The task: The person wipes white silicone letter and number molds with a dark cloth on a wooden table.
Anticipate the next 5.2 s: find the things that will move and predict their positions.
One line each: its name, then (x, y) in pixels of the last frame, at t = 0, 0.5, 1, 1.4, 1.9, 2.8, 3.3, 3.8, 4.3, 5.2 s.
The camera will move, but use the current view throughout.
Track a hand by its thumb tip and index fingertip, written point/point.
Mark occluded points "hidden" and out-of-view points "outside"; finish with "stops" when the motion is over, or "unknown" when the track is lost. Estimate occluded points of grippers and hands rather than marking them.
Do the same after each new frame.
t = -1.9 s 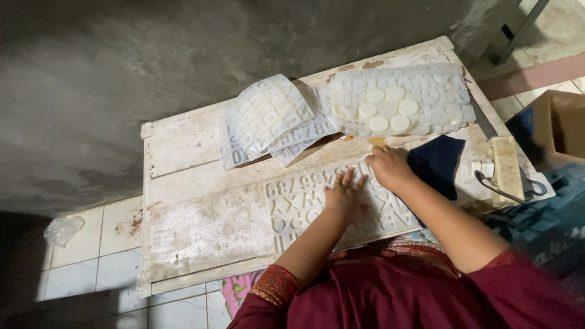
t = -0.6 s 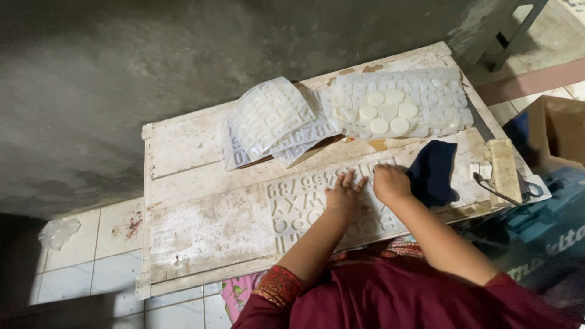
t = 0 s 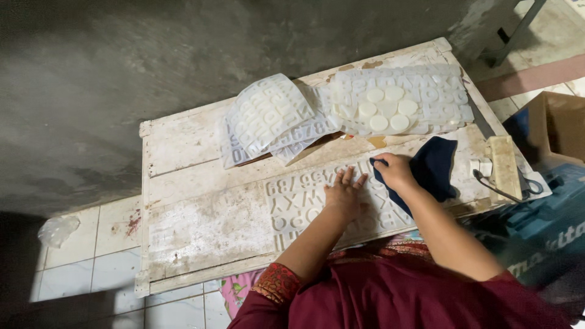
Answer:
right hand: (375, 160)/(374, 156) (380, 173)/(373, 171) (382, 167)/(382, 172) (381, 154)/(375, 155) (382, 162)/(378, 156) (388, 160)/(382, 161) (385, 164)/(386, 156) (383, 162)/(388, 162) (383, 158)/(381, 144) (383, 160)/(377, 155)

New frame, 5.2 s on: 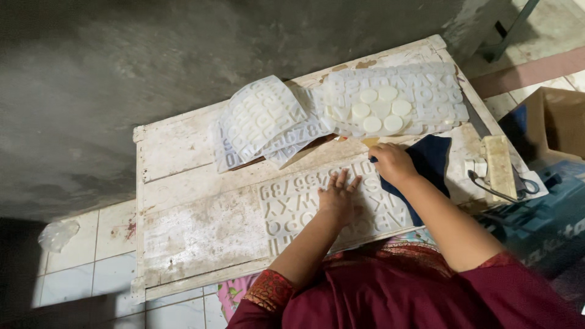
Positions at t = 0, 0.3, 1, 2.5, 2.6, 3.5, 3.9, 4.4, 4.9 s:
dark navy cloth: (428, 163) (428, 162) (428, 163) (421, 171) (413, 184) (426, 162) stops
right hand: (378, 161)/(371, 157) (380, 160)/(375, 164) (376, 157)/(375, 154) (431, 126)/(437, 127) (413, 142)/(413, 138) (380, 172)/(381, 174) (382, 172)/(380, 173) (392, 169)/(389, 172) (388, 171)/(387, 170)

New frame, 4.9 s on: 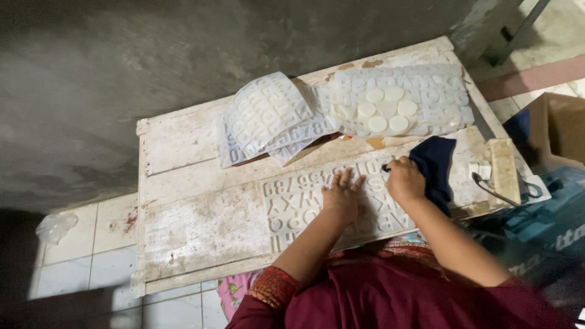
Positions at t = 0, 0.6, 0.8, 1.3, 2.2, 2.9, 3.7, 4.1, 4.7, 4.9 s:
right hand: (392, 171)/(390, 170) (384, 169)/(386, 172) (384, 174)/(384, 173) (381, 166)/(378, 160) (385, 180)/(383, 175) (390, 185)/(389, 184) (397, 182)/(395, 175) (396, 186)/(399, 185) (394, 191)/(399, 189) (393, 192)/(395, 191)

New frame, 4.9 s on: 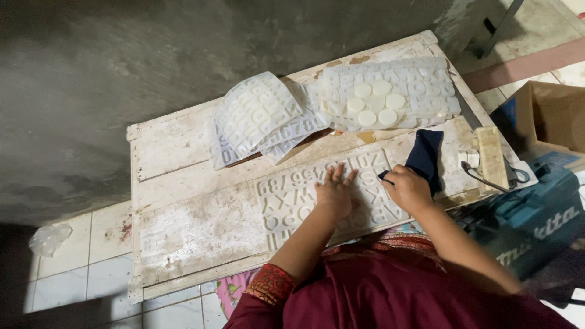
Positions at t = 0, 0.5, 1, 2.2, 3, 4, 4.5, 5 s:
left hand: (358, 202)/(354, 170) (358, 201)/(354, 169) (358, 202)/(353, 169) (359, 200)/(354, 170) (347, 199)/(353, 169) (357, 201)/(354, 170) stops
right hand: (385, 184)/(387, 183) (377, 175)/(381, 174) (379, 179)/(380, 175) (386, 173)/(392, 173) (384, 179)/(392, 181) (378, 179)/(381, 176) (385, 187)/(386, 183) (384, 167)/(387, 163)

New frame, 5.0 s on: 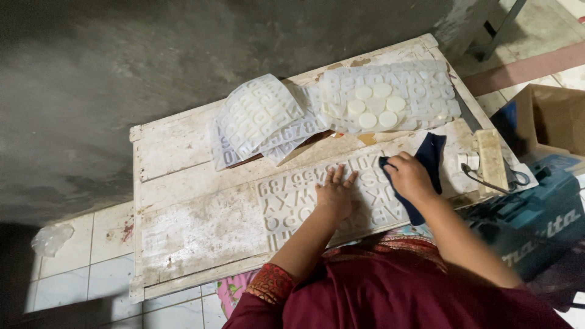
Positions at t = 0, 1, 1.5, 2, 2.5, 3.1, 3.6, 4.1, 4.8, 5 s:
dark navy cloth: (429, 164) (425, 164) (426, 166) (425, 168) (428, 175) (427, 177) (432, 170) (432, 174) stops
right hand: (384, 168)/(388, 164) (372, 179)/(367, 184) (382, 170)/(378, 167) (374, 182)/(378, 186) (375, 186)/(376, 186) (370, 187)/(367, 181) (376, 182)/(378, 187) (375, 170)/(376, 168) (368, 179)/(378, 181) (365, 179)/(377, 180)

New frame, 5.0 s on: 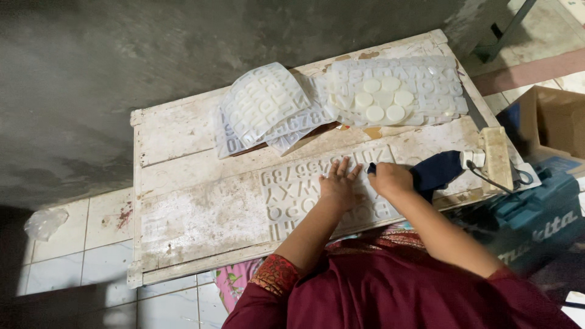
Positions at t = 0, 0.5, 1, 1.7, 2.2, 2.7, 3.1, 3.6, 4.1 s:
right hand: (368, 174)/(381, 176) (372, 174)/(377, 174) (370, 173)/(368, 175) (378, 177)/(379, 178) (380, 174)/(380, 166) (374, 183)/(373, 181) (384, 171)/(385, 177) (376, 174)/(376, 173) (376, 175)/(380, 176)

